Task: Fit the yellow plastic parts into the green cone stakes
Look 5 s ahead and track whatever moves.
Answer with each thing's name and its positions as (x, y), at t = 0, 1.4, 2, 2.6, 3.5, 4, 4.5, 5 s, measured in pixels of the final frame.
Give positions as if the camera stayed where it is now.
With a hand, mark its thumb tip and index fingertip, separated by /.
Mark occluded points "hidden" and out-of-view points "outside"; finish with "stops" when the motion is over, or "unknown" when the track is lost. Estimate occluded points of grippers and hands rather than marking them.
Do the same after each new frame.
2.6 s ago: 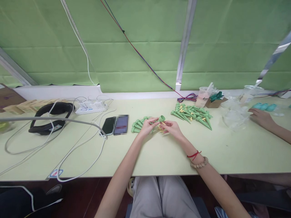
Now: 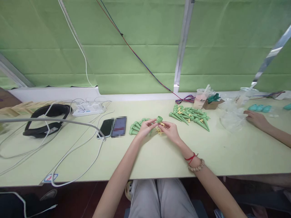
green cone stake: (158, 121) (158, 122) (158, 122) (158, 123) (144, 120) (149, 128) (141, 122) (148, 124)
left hand: (158, 124)/(158, 120) (159, 124)/(158, 121) (159, 124)/(159, 121) (159, 125)/(158, 123) (148, 121)/(146, 115) (149, 122)/(146, 122) (143, 118)/(143, 120) (149, 121)/(150, 122)
right hand: (158, 126)/(158, 125) (160, 124)/(163, 122) (161, 121)/(158, 126) (159, 127)/(159, 126) (164, 127)/(162, 125) (159, 127)/(159, 127) (155, 132)/(154, 130) (153, 138)/(151, 137)

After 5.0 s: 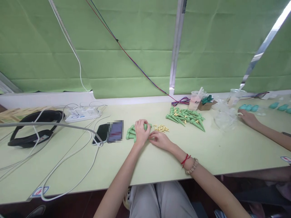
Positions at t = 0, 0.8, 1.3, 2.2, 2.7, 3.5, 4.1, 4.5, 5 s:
green cone stake: hidden hidden hidden (179, 117) (159, 113) (155, 126) (156, 127) (156, 128) (152, 129)
yellow plastic valve: hidden hidden hidden hidden (156, 113) (158, 126) (159, 127) (159, 127) (156, 127)
left hand: (147, 124)/(148, 125) (147, 125)/(148, 125) (148, 125)/(148, 126) (149, 126)/(150, 126) (151, 122)/(151, 119) (160, 129)/(152, 133) (160, 128)/(159, 131) (160, 128)/(159, 132) (156, 123)/(157, 131)
right hand: (151, 141)/(149, 140) (178, 124)/(183, 114) (183, 122)/(183, 118) (182, 120)/(181, 121) (164, 121)/(162, 122) (159, 124)/(159, 125) (160, 125)/(160, 127) (160, 125)/(160, 127) (157, 127)/(159, 130)

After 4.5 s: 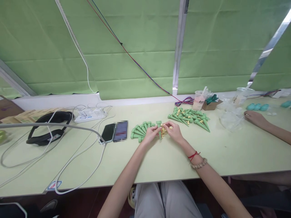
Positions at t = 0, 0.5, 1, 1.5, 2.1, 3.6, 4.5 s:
green cone stake: (160, 128) (156, 129) (158, 127) (158, 126) (157, 126) (154, 125) (155, 126)
left hand: (164, 127)/(162, 131) (160, 123)/(160, 130) (160, 123)/(161, 131) (161, 124)/(161, 131) (160, 124)/(160, 133) (157, 122)/(155, 130) (158, 122)/(156, 131)
right hand: (163, 125)/(163, 127) (160, 126)/(162, 129) (161, 127)/(164, 131) (161, 125)/(164, 133) (160, 126)/(162, 131) (158, 128)/(158, 128) (159, 128)/(161, 129)

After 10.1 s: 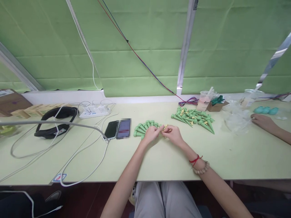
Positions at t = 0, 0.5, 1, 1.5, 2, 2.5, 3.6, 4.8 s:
left hand: (164, 127)/(157, 137) (161, 122)/(160, 129) (163, 125)/(164, 128) (162, 123)/(162, 128) (160, 121)/(162, 127) (160, 122)/(160, 129) (163, 122)/(164, 129) (159, 120)/(161, 124)
right hand: (161, 132)/(165, 134) (161, 127)/(163, 130) (158, 132)/(157, 136) (159, 130)/(159, 135) (160, 129)/(159, 133) (159, 132)/(159, 133) (160, 132)/(162, 132) (161, 126)/(159, 130)

